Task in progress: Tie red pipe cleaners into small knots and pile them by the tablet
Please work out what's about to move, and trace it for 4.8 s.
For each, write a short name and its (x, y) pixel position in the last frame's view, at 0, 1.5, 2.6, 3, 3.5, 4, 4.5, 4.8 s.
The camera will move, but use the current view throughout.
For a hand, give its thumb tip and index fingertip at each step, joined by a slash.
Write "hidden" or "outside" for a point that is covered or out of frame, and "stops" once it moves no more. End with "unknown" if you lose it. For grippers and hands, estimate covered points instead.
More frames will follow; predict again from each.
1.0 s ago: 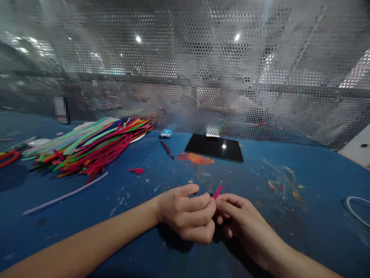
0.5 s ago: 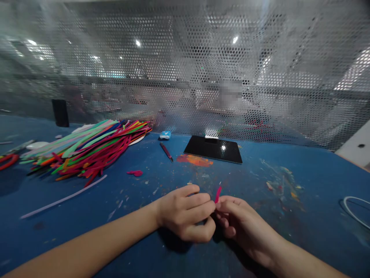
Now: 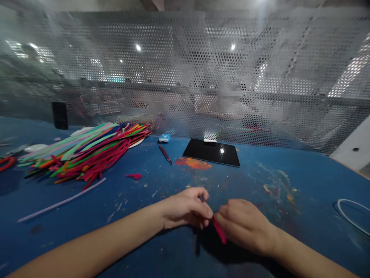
red pipe cleaner: (219, 229) (213, 208) (215, 195) (212, 195) stops
right hand: (223, 225)/(215, 226) (214, 210)/(218, 219) (217, 200)/(217, 199) (215, 205)/(212, 207) (216, 205)/(221, 204) (215, 201)/(212, 210) (212, 209)/(209, 214) (212, 207)/(210, 214)

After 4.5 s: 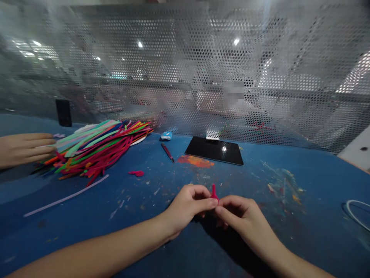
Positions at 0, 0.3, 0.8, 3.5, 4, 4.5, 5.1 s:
red pipe cleaner: (214, 195) (214, 194) (213, 202) hidden (222, 195) (200, 190) (201, 194)
small knotted red pipe cleaner: (138, 174) (138, 174) (138, 174) (133, 176) (132, 162) (134, 164) (134, 164)
left hand: (219, 201)/(213, 206) (219, 200)/(217, 198) (219, 203)/(213, 202) (126, 176)/(128, 178) (136, 165)/(141, 164) (194, 194)/(195, 193) (187, 198)/(191, 203)

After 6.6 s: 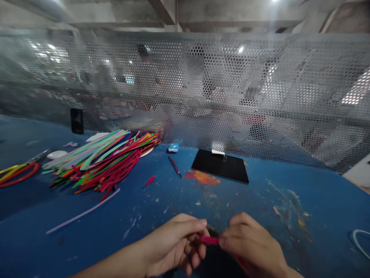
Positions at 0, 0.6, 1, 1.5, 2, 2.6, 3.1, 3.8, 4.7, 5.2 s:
red pipe cleaner: (213, 241) (217, 232) (216, 238) (206, 256) (213, 244) (209, 220) (207, 234) (204, 246) (214, 222) (214, 232)
left hand: (206, 217)/(208, 241) (203, 246)/(212, 249) (202, 260)/(218, 259) (205, 248)/(203, 261) (206, 253)/(205, 247) (203, 220)/(205, 224) (208, 243)/(205, 245) (211, 237)/(211, 248) (214, 227)/(212, 230) (219, 238)/(207, 227)
right hand: (233, 252)/(220, 252) (219, 235)/(222, 238) (219, 238)/(224, 241) (220, 269)/(213, 272) (215, 246)/(215, 249) (219, 222)/(209, 234) (225, 207)/(218, 212) (215, 236)/(209, 241) (217, 224)/(219, 226) (213, 231)/(209, 237)

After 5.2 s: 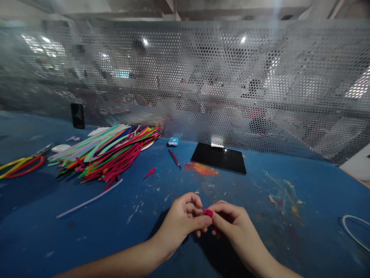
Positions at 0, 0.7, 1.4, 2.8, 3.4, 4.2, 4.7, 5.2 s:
red pipe cleaner: (209, 214) (210, 221) (206, 238) (197, 245) (215, 231) (210, 225) (213, 226) (215, 225)
left hand: (214, 219)/(203, 211) (209, 214)/(204, 220) (211, 237)/(207, 235) (211, 233)/(210, 236) (207, 242)/(209, 248) (213, 232)/(209, 230) (211, 236)/(209, 238) (213, 236)/(212, 239)
right hand: (208, 213)/(204, 219) (208, 217)/(208, 210) (211, 229)/(211, 235) (224, 242)/(211, 237) (211, 235)/(213, 223) (210, 244)/(204, 246) (214, 224)/(216, 228) (213, 229)/(215, 231)

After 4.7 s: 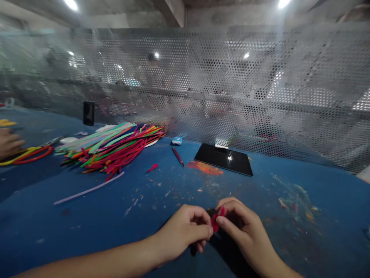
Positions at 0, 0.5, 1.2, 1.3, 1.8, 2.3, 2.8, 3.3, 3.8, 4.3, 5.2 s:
red pipe cleaner: (217, 221) (219, 220) (215, 222) (215, 223) (216, 233) (210, 221) (209, 219) (213, 231) (212, 217) (213, 217) (218, 221)
left hand: (214, 232)/(212, 234) (216, 232)/(215, 237) (214, 225)/(215, 222) (212, 225)/(215, 226) (212, 232)/(217, 232) (213, 212)/(212, 214) (204, 203)/(203, 209) (213, 215)/(214, 218) (217, 222)/(213, 220) (210, 221)/(215, 221) (206, 225)/(216, 229)
right hand: (218, 218)/(220, 223) (217, 223)/(219, 227) (221, 211)/(221, 213) (220, 214)/(219, 216) (215, 225)/(215, 232) (218, 221)/(219, 228) (225, 239)/(217, 243) (215, 233)/(213, 233) (213, 224)/(216, 231) (217, 222)/(219, 227) (218, 211)/(223, 228)

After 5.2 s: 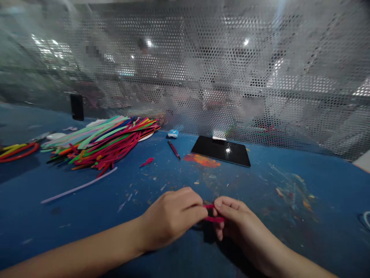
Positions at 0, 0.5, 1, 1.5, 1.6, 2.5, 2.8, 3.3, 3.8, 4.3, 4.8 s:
red pipe cleaner: (213, 215) (210, 221) (208, 220) (212, 214) (211, 213) (216, 216) (218, 213) (217, 216) (224, 208) (223, 211) (212, 201)
left hand: (200, 219)/(210, 223) (215, 235)/(214, 226) (194, 246)/(208, 225) (202, 237)/(201, 235) (205, 240)/(204, 238) (209, 240)/(209, 238) (207, 232)/(210, 232) (212, 231)/(209, 234) (214, 209)/(210, 212) (211, 213)/(213, 218) (206, 202)/(204, 211)
right hand: (214, 205)/(219, 222) (214, 209)/(212, 220) (212, 209)/(211, 221) (210, 224)/(203, 222) (209, 222)/(203, 230) (209, 217)/(204, 217) (211, 208)/(209, 218) (212, 213)/(212, 223) (214, 212)/(214, 222) (211, 214)/(212, 223) (212, 207)/(212, 203)

